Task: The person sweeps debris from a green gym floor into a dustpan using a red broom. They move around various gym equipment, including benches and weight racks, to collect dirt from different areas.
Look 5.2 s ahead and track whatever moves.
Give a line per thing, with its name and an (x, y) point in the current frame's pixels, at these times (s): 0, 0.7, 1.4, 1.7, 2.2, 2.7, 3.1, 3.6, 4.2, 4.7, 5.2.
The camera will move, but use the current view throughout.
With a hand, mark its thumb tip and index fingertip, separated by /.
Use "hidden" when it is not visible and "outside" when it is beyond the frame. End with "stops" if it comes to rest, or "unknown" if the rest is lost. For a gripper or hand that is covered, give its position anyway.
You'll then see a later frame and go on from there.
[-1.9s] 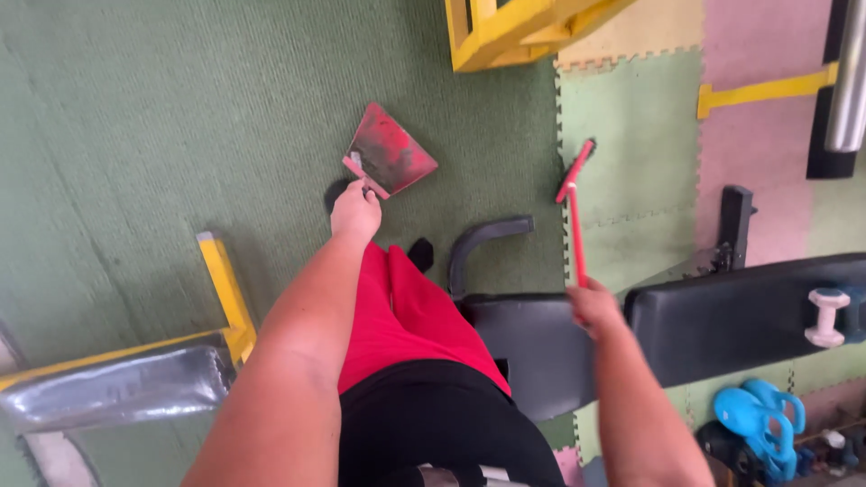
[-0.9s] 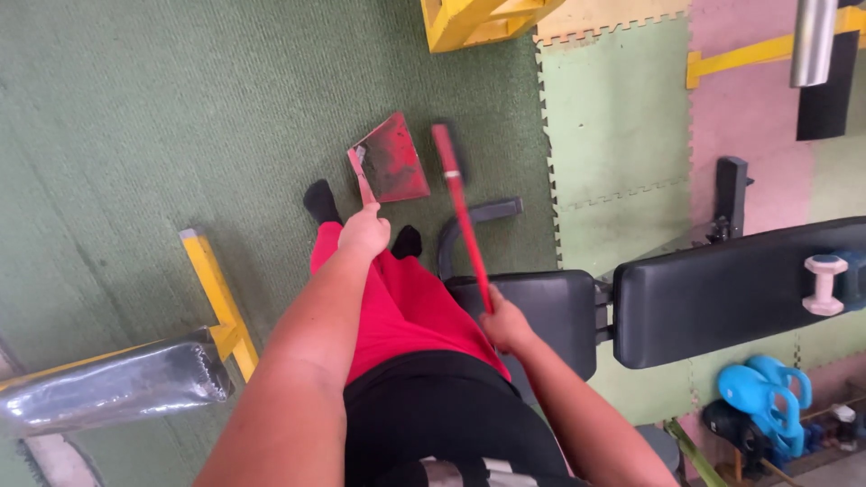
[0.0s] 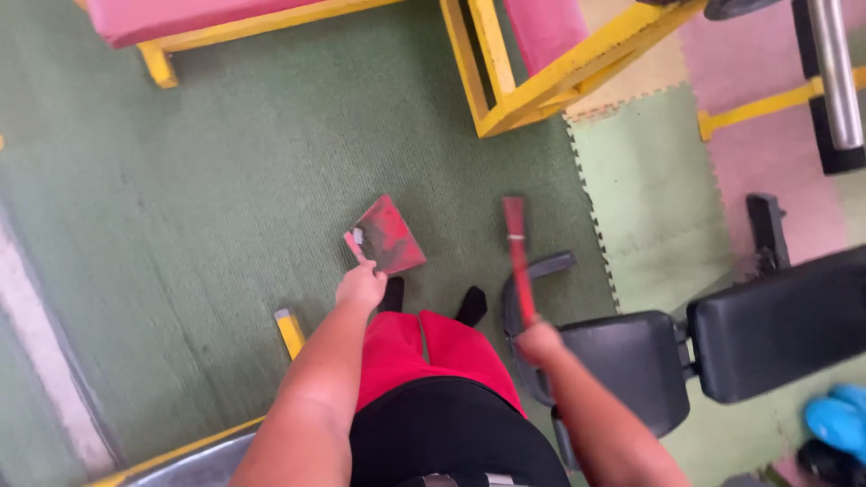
red long-handled dustpan: (387, 235) (370, 228) (373, 227) (375, 225) (377, 225) (408, 224) (496, 180) (558, 173) (528, 179) (520, 155) (513, 153)
red broom with black bristles: (520, 268) (525, 277) (529, 278) (457, 277) (512, 273) (555, 254) (683, 233) (599, 227) (686, 198) (577, 205) (608, 204)
left hand: (380, 273)/(373, 264) (352, 271)/(347, 264) (363, 269)/(353, 254) (365, 266)/(355, 259) (365, 267)/(357, 259) (377, 244)/(366, 241) (460, 211)/(454, 216) (520, 201)/(507, 199) (503, 185)/(487, 189) (511, 177)/(499, 181) (501, 167)/(494, 167)
right hand: (526, 334)/(532, 327) (538, 377)/(555, 351) (528, 365)/(545, 348) (487, 367)/(495, 348) (502, 350)/(513, 332) (599, 356)/(591, 341) (690, 317)/(684, 313) (602, 304)/(613, 290) (691, 287)/(693, 275) (561, 287)/(579, 267) (609, 289)/(621, 274)

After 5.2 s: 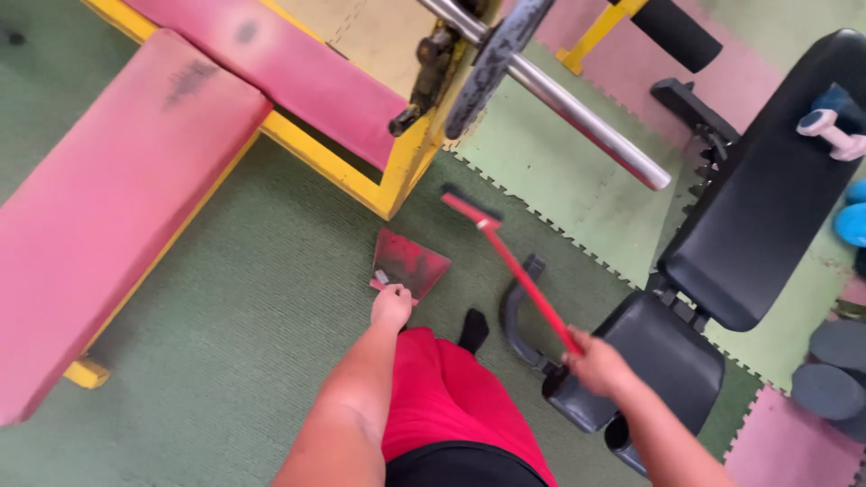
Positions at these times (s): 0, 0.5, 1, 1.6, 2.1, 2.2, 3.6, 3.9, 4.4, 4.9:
red long-handled dustpan: (407, 265) (396, 259) (403, 263) (397, 261) (401, 256) (401, 257) (402, 266) (392, 278) (344, 324) (312, 323)
red broom with black bristles: (514, 266) (461, 246) (507, 219) (507, 263) (476, 259) (477, 274) (512, 277) (483, 298) (488, 272) (396, 321)
left hand: (405, 289)/(401, 287) (398, 287)/(391, 284) (399, 288)/(392, 287) (399, 298)/(394, 297) (410, 287)/(401, 291) (414, 284)/(399, 287) (407, 298)/(398, 296) (381, 322)/(377, 316) (314, 359)/(316, 358) (326, 355)/(316, 350)
right hand: (564, 354)/(568, 324) (504, 327)/(501, 309) (545, 309)/(549, 284) (572, 349)/(577, 324) (538, 334)/(534, 307) (555, 340)/(548, 314) (558, 347)/(555, 326) (576, 362)/(569, 342) (534, 329)/(536, 317) (477, 398)/(478, 371)

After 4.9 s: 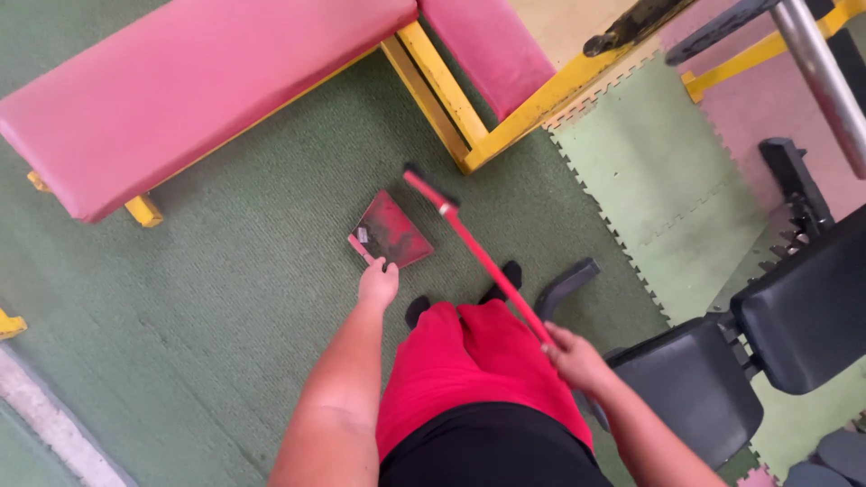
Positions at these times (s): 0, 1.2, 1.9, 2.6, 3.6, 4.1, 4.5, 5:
red long-handled dustpan: (388, 233) (379, 228) (340, 287) (221, 386) (204, 423) (221, 432) (237, 428) (356, 384)
red broom with black bristles: (480, 254) (482, 209) (372, 233) (191, 262) outside (106, 390) (91, 423) (167, 413)
left hand: (393, 266)/(381, 261) (398, 268)/(381, 264) (354, 349)/(352, 347) (270, 405)/(270, 402) (255, 419)/(260, 412) (221, 392)/(237, 389) (274, 393)/(285, 392) (364, 353)/(375, 351)
right hand: (541, 351)/(543, 329) (594, 262)/(581, 245) (494, 217)/(471, 205) (279, 248)/(263, 228) outside/(8, 293) (81, 318)/(85, 330) outside (104, 355)/(100, 358)

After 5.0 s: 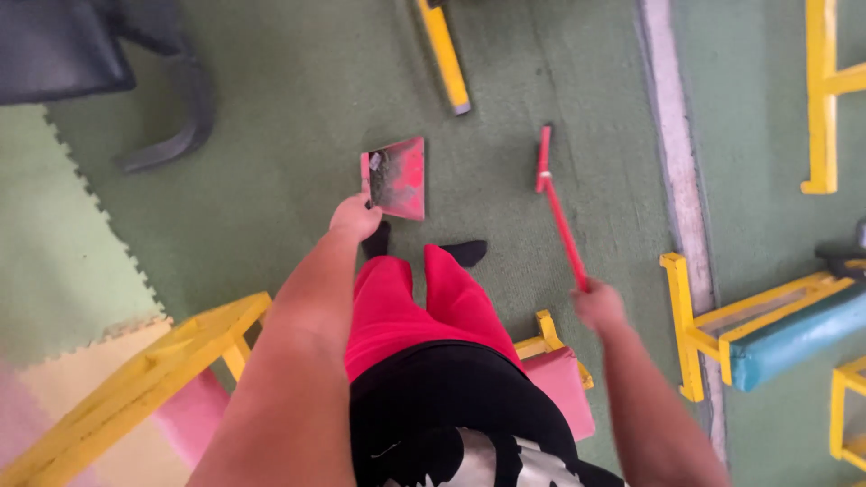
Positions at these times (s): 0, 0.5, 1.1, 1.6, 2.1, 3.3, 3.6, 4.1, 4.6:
red long-handled dustpan: (395, 177) (332, 183) (316, 185) (283, 166) (280, 141) (250, 157) (242, 158) stops
red broom with black bristles: (559, 215) (464, 228) (399, 231) (409, 86) (365, 144) (405, 116) (348, 188) (415, 125) (342, 156)
left hand: (376, 211)/(370, 202) (332, 219)/(320, 207) (317, 217)/(308, 207) (275, 202)/(272, 199) (299, 169)/(291, 172) (224, 199)/(223, 197) (241, 204)/(236, 202) (254, 214)/(248, 216) (249, 208)/(251, 213)
right hand: (573, 292)/(581, 284) (540, 347)/(547, 320) (463, 315)/(471, 293) (499, 172)/(505, 141) (463, 185)/(456, 163) (470, 195)/(479, 175) (408, 263)/(414, 236) (451, 213)/(462, 199) (437, 236)/(446, 212)

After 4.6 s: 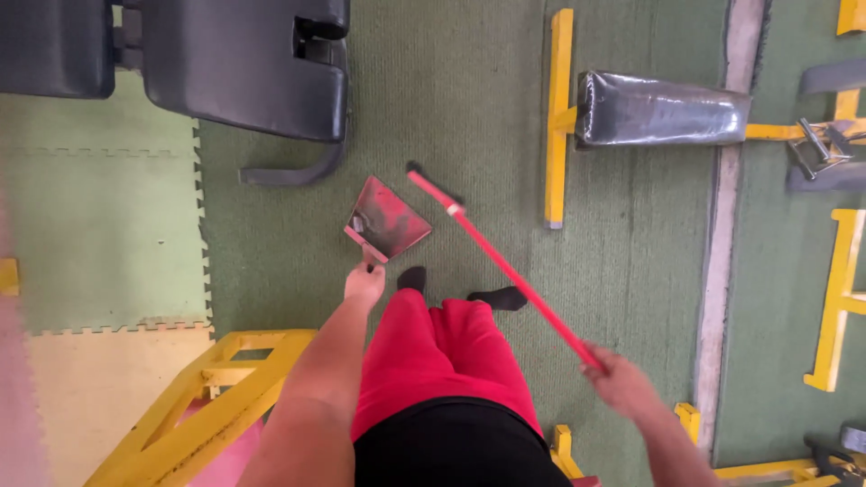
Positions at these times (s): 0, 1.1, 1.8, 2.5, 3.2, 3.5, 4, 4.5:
red long-handled dustpan: (386, 221) (438, 128) (460, 77) outside outside outside outside outside
red broom with black bristles: (501, 261) (594, 51) (576, 24) outside outside outside outside outside
left hand: (378, 266)/(371, 268) (424, 185)/(422, 189) (449, 101)/(458, 115) outside outside outside outside outside
right hand: (581, 367)/(586, 344) (650, 145)/(656, 130) (688, 102)/(672, 99) outside outside outside outside outside

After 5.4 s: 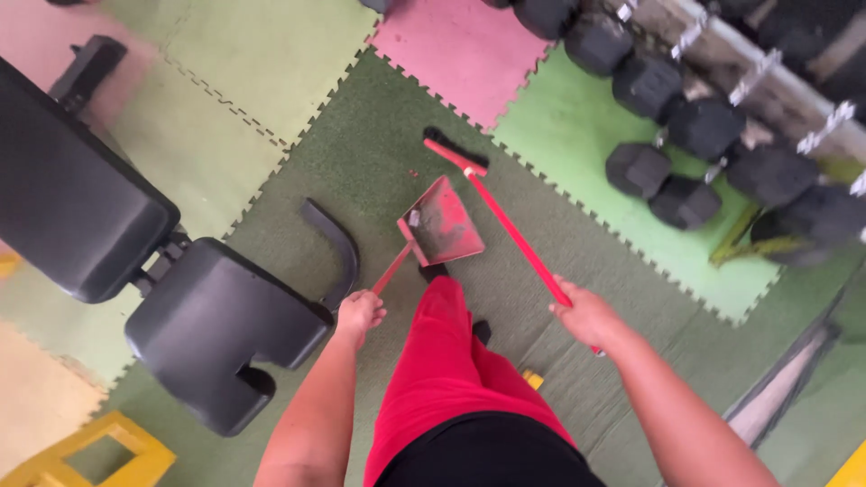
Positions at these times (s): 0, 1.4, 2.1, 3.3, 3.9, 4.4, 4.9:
red long-handled dustpan: (441, 225) (359, 197) (379, 193) (371, 215) (380, 231) (393, 254) (389, 228)
red broom with black bristles: (506, 222) (429, 191) (463, 158) (471, 177) (481, 197) (489, 124) (482, 158)
left hand: (375, 294)/(377, 292) (376, 233)/(371, 235) (405, 217)/(403, 222) (413, 220)/(411, 228) (417, 243)/(417, 250) (413, 270)/(420, 269) (416, 237)/(419, 240)
right hand: (552, 304)/(558, 270) (501, 234)/(494, 215) (565, 155)/(548, 141) (587, 180)/(558, 161) (587, 212)/(563, 191) (588, 136)/(568, 110) (599, 132)/(572, 119)

